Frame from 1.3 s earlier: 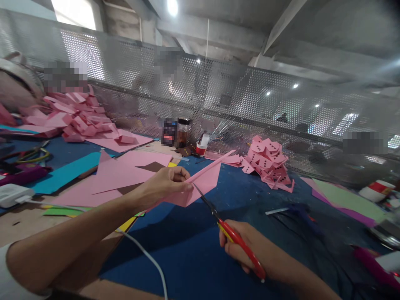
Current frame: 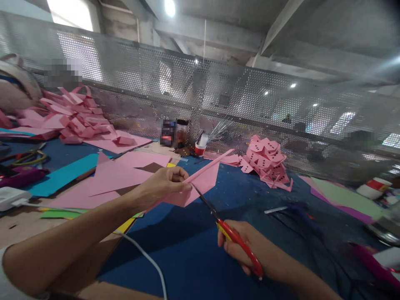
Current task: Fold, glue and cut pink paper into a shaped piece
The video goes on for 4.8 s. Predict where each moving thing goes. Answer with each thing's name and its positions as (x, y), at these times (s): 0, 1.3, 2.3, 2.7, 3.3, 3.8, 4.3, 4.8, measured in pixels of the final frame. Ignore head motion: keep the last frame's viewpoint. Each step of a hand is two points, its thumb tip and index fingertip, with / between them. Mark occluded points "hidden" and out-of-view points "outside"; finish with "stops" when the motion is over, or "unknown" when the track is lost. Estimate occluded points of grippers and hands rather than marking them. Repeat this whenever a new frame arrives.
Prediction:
folded pink paper: (193, 183) (188, 181) (198, 211) (196, 221) (197, 225) (200, 223) stops
red and yellow scissors: (224, 228) (240, 195) (235, 184) stops
left hand: (194, 190)/(188, 184) (192, 186)/(189, 181) (202, 212)/(199, 207) (201, 221)/(203, 213) (188, 217)/(198, 221) (194, 217)/(198, 226) (193, 218)/(200, 223) (194, 218)/(200, 223)
right hand: (227, 253)/(221, 248) (241, 203)/(245, 201) (214, 220)/(211, 214) (210, 226)/(210, 226) (207, 229)/(207, 230) (209, 224)/(210, 228) stops

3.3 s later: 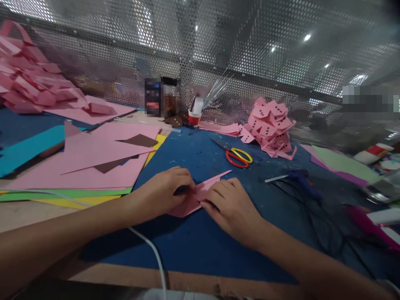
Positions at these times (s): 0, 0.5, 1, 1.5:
right hand: (204, 202)/(204, 203) (206, 197)/(207, 201) stops

